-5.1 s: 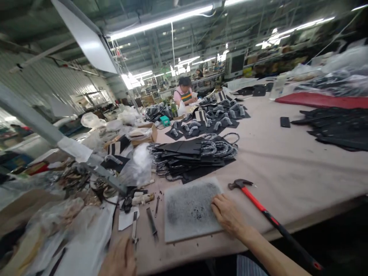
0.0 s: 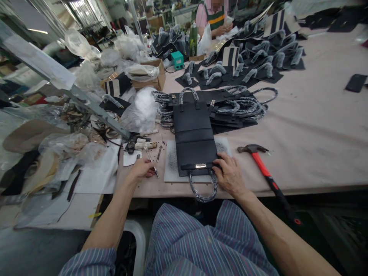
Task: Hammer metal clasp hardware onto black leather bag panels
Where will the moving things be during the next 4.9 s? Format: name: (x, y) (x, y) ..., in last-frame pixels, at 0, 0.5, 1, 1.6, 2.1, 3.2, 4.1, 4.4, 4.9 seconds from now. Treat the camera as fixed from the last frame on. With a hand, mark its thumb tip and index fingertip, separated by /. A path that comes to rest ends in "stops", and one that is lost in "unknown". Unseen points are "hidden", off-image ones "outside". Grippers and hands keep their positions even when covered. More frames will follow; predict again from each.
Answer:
wide two-pronged metal punch: hidden (137, 162) (138, 167) (171, 160) (170, 167) (174, 168) (172, 176) (172, 171) (174, 165)
narrow metal punch: (154, 168) (160, 160) stops
left hand: (155, 164)/(153, 167) (143, 165)/(136, 167) (144, 167)/(139, 171) (177, 163)/(175, 161) (180, 169)/(179, 166) (181, 170)/(181, 167) (179, 173)/(180, 171) (179, 170)/(181, 166) (181, 167)/(182, 165)

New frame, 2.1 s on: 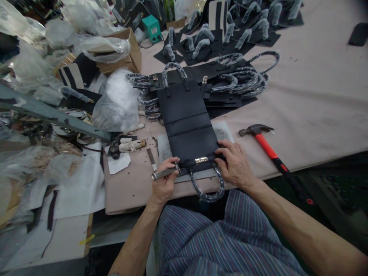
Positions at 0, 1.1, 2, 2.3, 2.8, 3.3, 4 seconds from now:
wide two-pronged metal punch: (165, 173) (171, 172) (170, 183) (169, 177) (170, 169) (174, 167) (179, 164)
left hand: (177, 171)/(175, 169) (179, 172)/(179, 168) (178, 175)/(179, 173) (177, 172)/(178, 168) (179, 168)/(180, 166) (181, 167)/(182, 165) (181, 167)/(184, 162)

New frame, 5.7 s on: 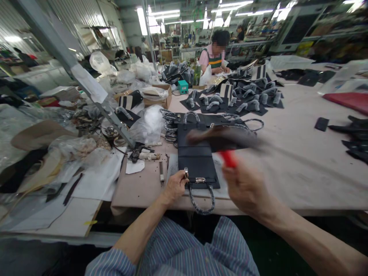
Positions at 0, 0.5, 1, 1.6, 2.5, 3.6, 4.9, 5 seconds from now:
red and black claw hammer: (232, 167) (252, 181) (265, 190) stops
wide two-pronged metal punch: (186, 175) (187, 175) (187, 174) (178, 169) (201, 168) stops
left hand: (185, 180)/(188, 178) (188, 181)/(190, 180) (187, 181)/(188, 177) (184, 174)/(185, 173) (209, 173)/(209, 172) stops

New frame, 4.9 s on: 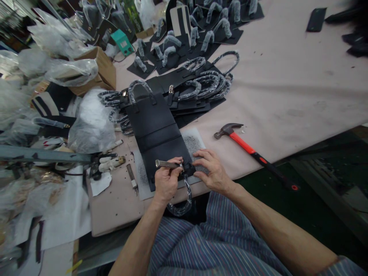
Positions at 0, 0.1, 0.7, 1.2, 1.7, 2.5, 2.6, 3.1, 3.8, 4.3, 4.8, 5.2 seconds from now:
red and black claw hammer: (251, 151) (251, 151) (251, 151) (251, 151) (251, 151) (256, 180) (256, 172) (332, 178) (254, 150) (239, 153) stops
wide two-pronged metal punch: (168, 165) (169, 165) (169, 163) (172, 164) (176, 166) (180, 164) (180, 165) (179, 161) (180, 164) (181, 166) (119, 170) (107, 186)
left hand: (180, 166)/(181, 164) (180, 167)/(180, 164) (179, 166)/(182, 164) (182, 167)/(184, 164) (182, 168)/(185, 164) (184, 169)/(187, 168) (184, 169)/(187, 168) (184, 169)/(187, 167) (185, 170)/(188, 168) (185, 170)/(188, 167) (133, 170)/(136, 169) (114, 193)/(113, 196)
right hand: (196, 171)/(193, 166) (196, 171)/(193, 166) (196, 171)/(193, 166) (196, 171)/(193, 166) (196, 172)/(193, 166) (241, 168)/(243, 174) (246, 161)/(246, 171) (268, 192)/(272, 192) (247, 158)/(259, 166) (193, 171)/(186, 160) (190, 173)/(183, 163) (189, 171)/(184, 168)

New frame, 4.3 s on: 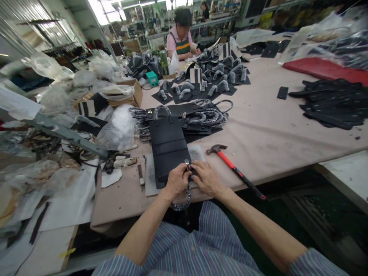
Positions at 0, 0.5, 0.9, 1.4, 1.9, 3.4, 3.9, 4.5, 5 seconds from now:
wide two-pronged metal punch: (187, 166) (142, 161) (124, 175) (124, 180) stops
narrow metal punch: (140, 175) (140, 175) (140, 175) (140, 175) (140, 175) (139, 181) (144, 173) (159, 172) (160, 172)
left hand: (189, 172)/(192, 170) (150, 163)/(151, 165) (126, 183)/(123, 187) (164, 182)/(167, 182) (156, 185)/(164, 186) (142, 184)/(141, 183) (150, 173)/(148, 173) (166, 174)/(167, 173) (167, 174)/(168, 172)
right hand: (195, 174)/(191, 165) (192, 176)/(188, 167) (192, 175)/(188, 172) (189, 175)/(186, 177) (193, 175)/(189, 178) (192, 178)/(184, 171) stops

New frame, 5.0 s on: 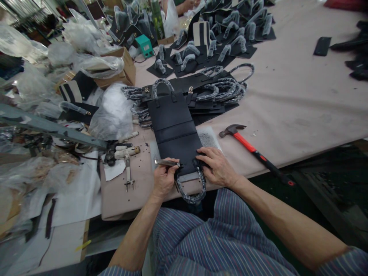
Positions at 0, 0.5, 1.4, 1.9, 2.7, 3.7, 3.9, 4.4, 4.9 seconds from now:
red and black claw hammer: (252, 150) (252, 150) (253, 158) (227, 170) (242, 163) (247, 151) stops
narrow metal punch: (167, 163) (178, 160) (177, 159) (179, 162) (177, 162) (177, 167) (170, 162) (168, 160) (175, 161)
left hand: (175, 165)/(177, 163) (181, 165)/(183, 162) (181, 166)/(183, 164) (181, 166)/(183, 165) (181, 167)/(183, 165) (181, 168)/(184, 165) (178, 165)/(180, 162) (177, 163)/(178, 161) (182, 164)/(183, 161)
right hand: (205, 167)/(195, 159) (205, 167)/(196, 159) (248, 163)/(250, 162) (225, 170)/(239, 175) (232, 169)/(247, 176) (204, 162)/(195, 158) stops

